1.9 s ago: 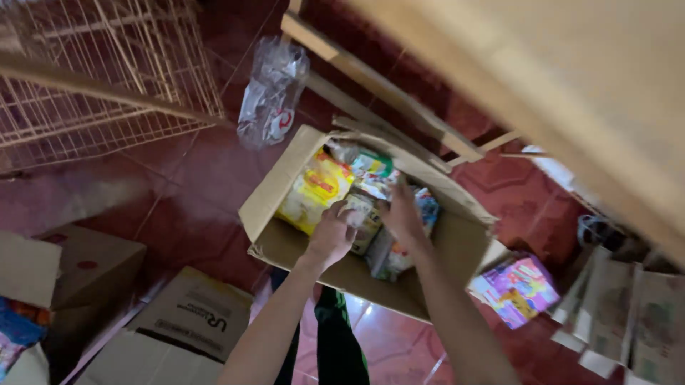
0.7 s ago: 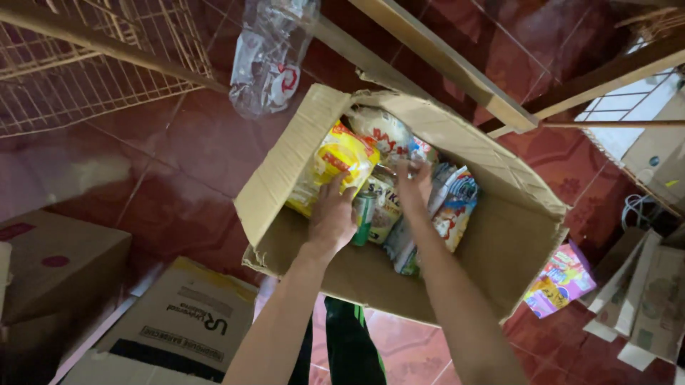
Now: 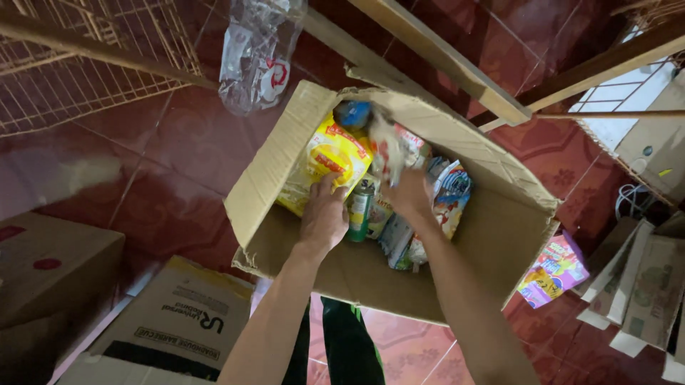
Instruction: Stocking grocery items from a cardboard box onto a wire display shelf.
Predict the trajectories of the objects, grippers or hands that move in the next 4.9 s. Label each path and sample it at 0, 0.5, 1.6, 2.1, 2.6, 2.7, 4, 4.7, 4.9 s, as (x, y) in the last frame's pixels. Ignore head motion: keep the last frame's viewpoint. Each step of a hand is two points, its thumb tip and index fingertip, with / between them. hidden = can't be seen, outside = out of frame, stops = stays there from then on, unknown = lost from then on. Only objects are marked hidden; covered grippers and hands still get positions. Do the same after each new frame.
white noodle packet with red print: (386, 150) (383, 215) hidden hidden hidden hidden hidden hidden hidden
small clear packet of yellow noodles: (412, 147) (412, 147) (358, 226) (353, 201) (338, 209) (337, 220) hidden hidden hidden
left hand: (341, 211)/(346, 191) (341, 210)/(344, 193) (366, 207)/(353, 204) (357, 194)/(342, 184) (348, 202)/(333, 195) (342, 201)/(337, 195) unknown
right hand: (380, 186)/(400, 184) (396, 182)/(402, 191) (390, 211)/(393, 212) (388, 158)/(371, 159) (395, 160)/(389, 164) (401, 167)/(394, 167) unknown

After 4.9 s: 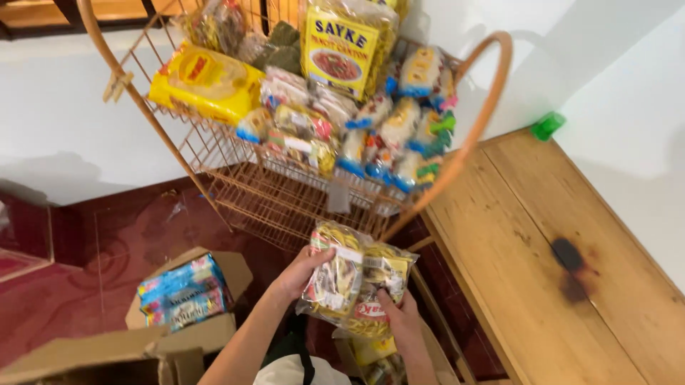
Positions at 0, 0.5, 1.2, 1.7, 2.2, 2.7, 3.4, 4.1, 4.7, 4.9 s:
small clear packet of yellow noodles: (335, 273) (319, 233) (334, 180) (286, 121) (228, 89) (232, 84) (234, 76) (236, 19) (279, 23) (278, 30)
small clear packet of yellow noodles: (379, 289) (365, 229) (372, 167) (327, 88) (271, 10) (266, 17) (261, 16) outside (265, 20) (266, 19)
left hand: (330, 250)/(341, 250) (318, 216)/(332, 211) (324, 162)/(333, 160) (277, 106)/(292, 111) (216, 72)/(232, 77) (220, 70)/(241, 78) (220, 67)/(237, 71) (231, 18)/(241, 22) (266, 35)/(274, 9) (261, 37)/(276, 8)
right hand: (383, 292)/(384, 285) (377, 236)/(385, 229) (365, 197)/(369, 177) (325, 122)/(338, 100) (275, 30)/(298, 9) (270, 27)/(284, 7) (253, 31)/(266, 13) (245, 20)/(253, 18) (284, 31)/(307, 12) (282, 29)/(303, 13)

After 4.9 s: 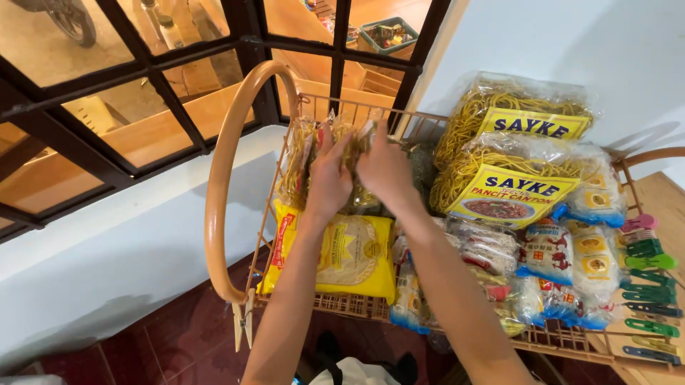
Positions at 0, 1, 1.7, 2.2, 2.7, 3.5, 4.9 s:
small clear packet of yellow noodles: (367, 166) (355, 176) (346, 177) (302, 143) stops
small clear packet of yellow noodles: (344, 152) (341, 161) (330, 165) (285, 143) stops
yellow Hobe noodle pack: hidden hidden hidden hidden (508, 372) (508, 372) (475, 369)
left hand: (339, 171)/(351, 129) (340, 159)/(345, 135) (332, 160)/(338, 137) (399, 183)/(406, 159) outside outside (464, 367)/(461, 342)
right hand: (365, 154)/(384, 119) (349, 149)/(362, 123) (350, 148)/(348, 137) (474, 207)/(472, 174) outside outside (481, 382)/(478, 381)

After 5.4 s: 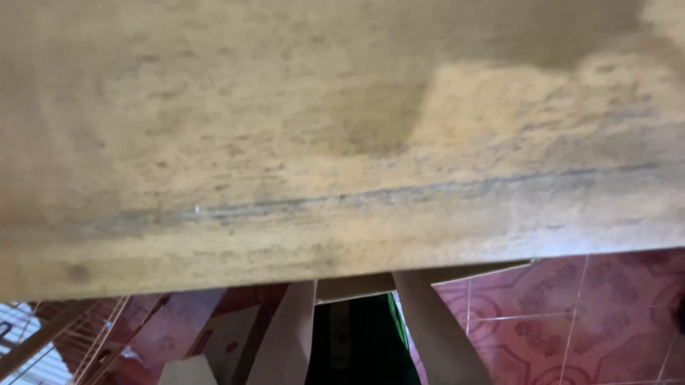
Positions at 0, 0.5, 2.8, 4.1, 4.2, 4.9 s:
left hand: (341, 224)/(330, 202) (345, 238)/(333, 212) unknown

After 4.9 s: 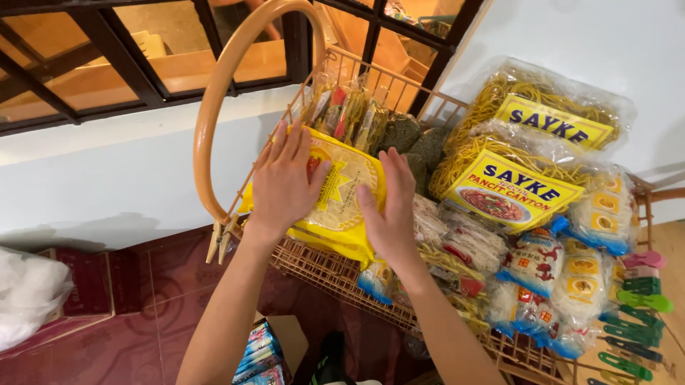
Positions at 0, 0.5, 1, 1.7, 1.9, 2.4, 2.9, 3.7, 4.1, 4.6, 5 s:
yellow Hobe noodle pack: (330, 192) (326, 193) (334, 194) (365, 207) stops
yellow Hobe noodle pack: hidden hidden hidden hidden hidden (491, 378) (491, 378) (445, 356) (434, 361) (424, 360) (429, 364)
left hand: (325, 162)/(303, 128) (325, 167)/(301, 127) (330, 166)/(307, 127) (396, 259)/(402, 232) (462, 332)/(470, 312) outside outside (435, 373)/(434, 363) (435, 380)/(431, 364) (409, 372)/(406, 358) (400, 376)/(405, 354)
right hand: (363, 185)/(383, 154) (350, 192)/(378, 155) (355, 190)/(382, 154) (439, 297)/(440, 264) (475, 337)/(465, 314) outside outside (421, 376)/(419, 375) (414, 369)/(420, 366) (409, 376)/(418, 374) (422, 382)/outside

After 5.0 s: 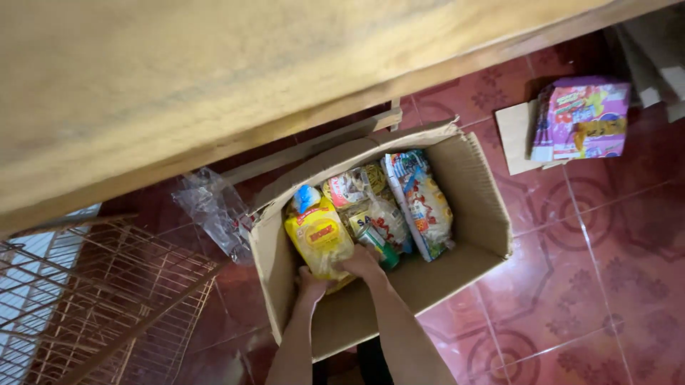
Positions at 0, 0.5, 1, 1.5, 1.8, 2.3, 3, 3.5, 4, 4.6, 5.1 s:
yellow Hobe noodle pack: (322, 242) (318, 263) (325, 338) outside outside hidden hidden hidden hidden hidden hidden
left hand: (336, 281)/(313, 267) (317, 311)/(297, 289) outside/(286, 356) outside unknown
right hand: (334, 270)/(349, 251) (332, 279)/(347, 261) outside/(379, 342) outside unknown

